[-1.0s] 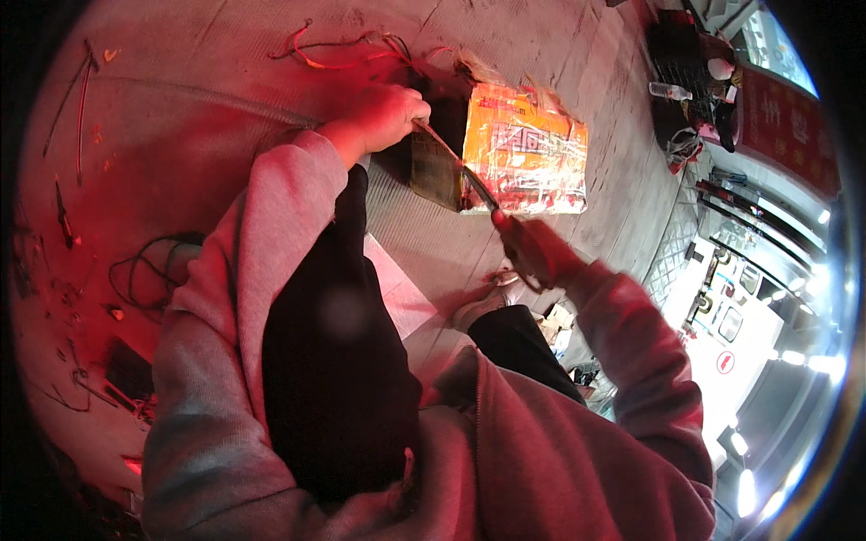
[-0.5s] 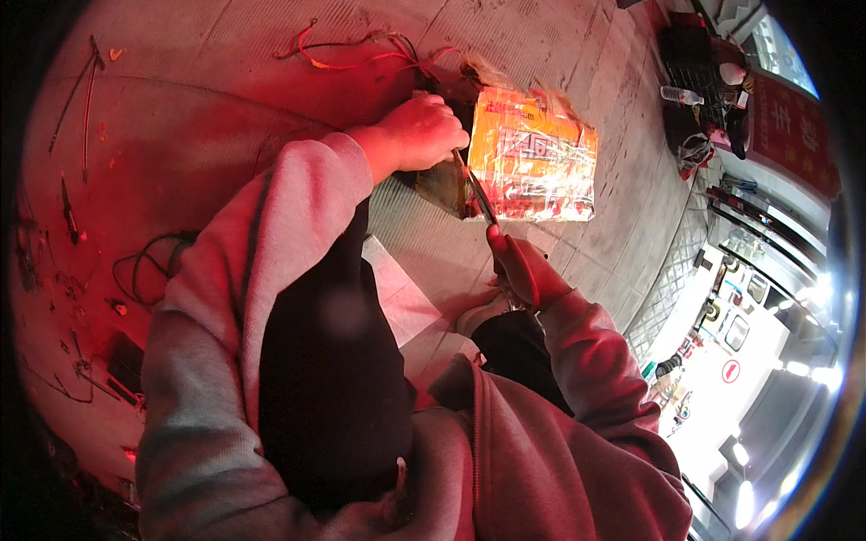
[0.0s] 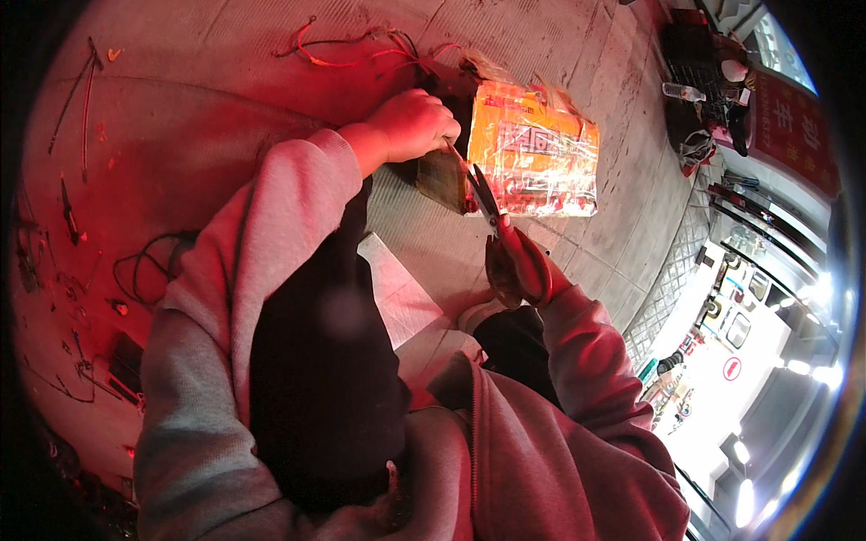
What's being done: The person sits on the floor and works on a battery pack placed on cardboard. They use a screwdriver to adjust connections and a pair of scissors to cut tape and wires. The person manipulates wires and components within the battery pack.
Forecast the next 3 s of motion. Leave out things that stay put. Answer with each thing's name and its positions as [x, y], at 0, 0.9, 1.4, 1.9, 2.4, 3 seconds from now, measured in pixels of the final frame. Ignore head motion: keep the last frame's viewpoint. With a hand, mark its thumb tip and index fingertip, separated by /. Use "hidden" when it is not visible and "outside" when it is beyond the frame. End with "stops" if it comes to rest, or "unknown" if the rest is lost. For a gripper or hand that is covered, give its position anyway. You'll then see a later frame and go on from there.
red-handled scissors: [501, 226] [501, 227] [518, 199] [526, 194] [511, 212] [495, 229]
right hand: [503, 217]/[502, 270] [481, 220]/[503, 250] [510, 188]/[537, 239] [504, 163]/[540, 214] [521, 187]/[528, 248] [475, 226]/[494, 253]

